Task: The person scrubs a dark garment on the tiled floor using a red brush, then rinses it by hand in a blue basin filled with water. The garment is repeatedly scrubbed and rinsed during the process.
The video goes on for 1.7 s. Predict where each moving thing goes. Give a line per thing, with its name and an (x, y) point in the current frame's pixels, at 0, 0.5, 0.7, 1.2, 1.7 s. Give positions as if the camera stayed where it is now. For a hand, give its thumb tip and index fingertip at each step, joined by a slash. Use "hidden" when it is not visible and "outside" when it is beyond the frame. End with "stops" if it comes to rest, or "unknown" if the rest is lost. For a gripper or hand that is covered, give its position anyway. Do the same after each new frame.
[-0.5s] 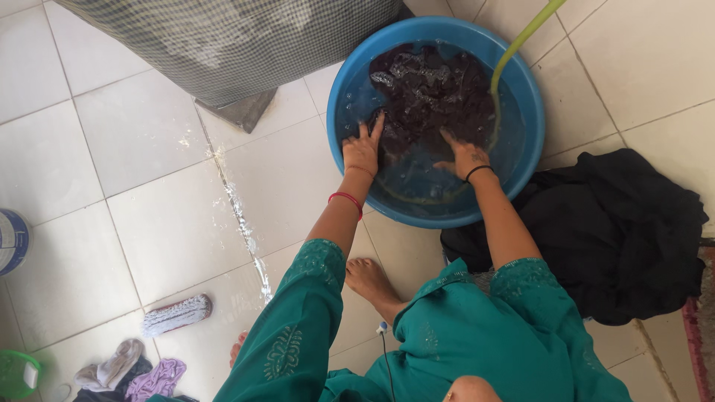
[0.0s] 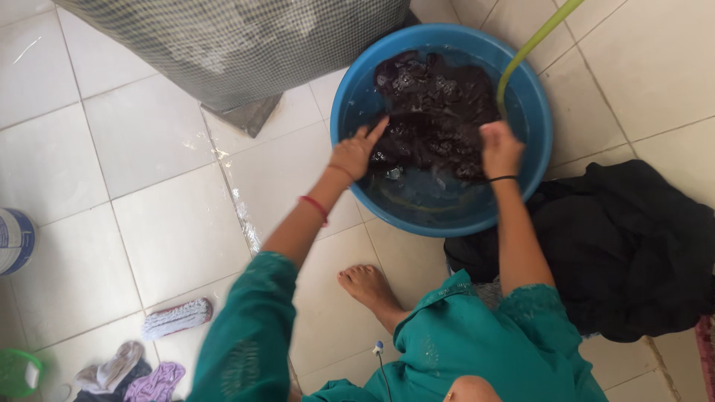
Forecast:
wet dark maroon garment: (433, 115) (430, 119) (437, 114) (428, 132) (433, 129)
left hand: (362, 149)/(387, 116) (383, 165)/(412, 135) (396, 174)/(417, 137) (381, 165)/(394, 154) (397, 148)/(411, 114)
right hand: (485, 126)/(488, 127) (463, 162)/(454, 133) (447, 174)/(442, 144) (473, 159)/(464, 144) (469, 148)/(457, 117)

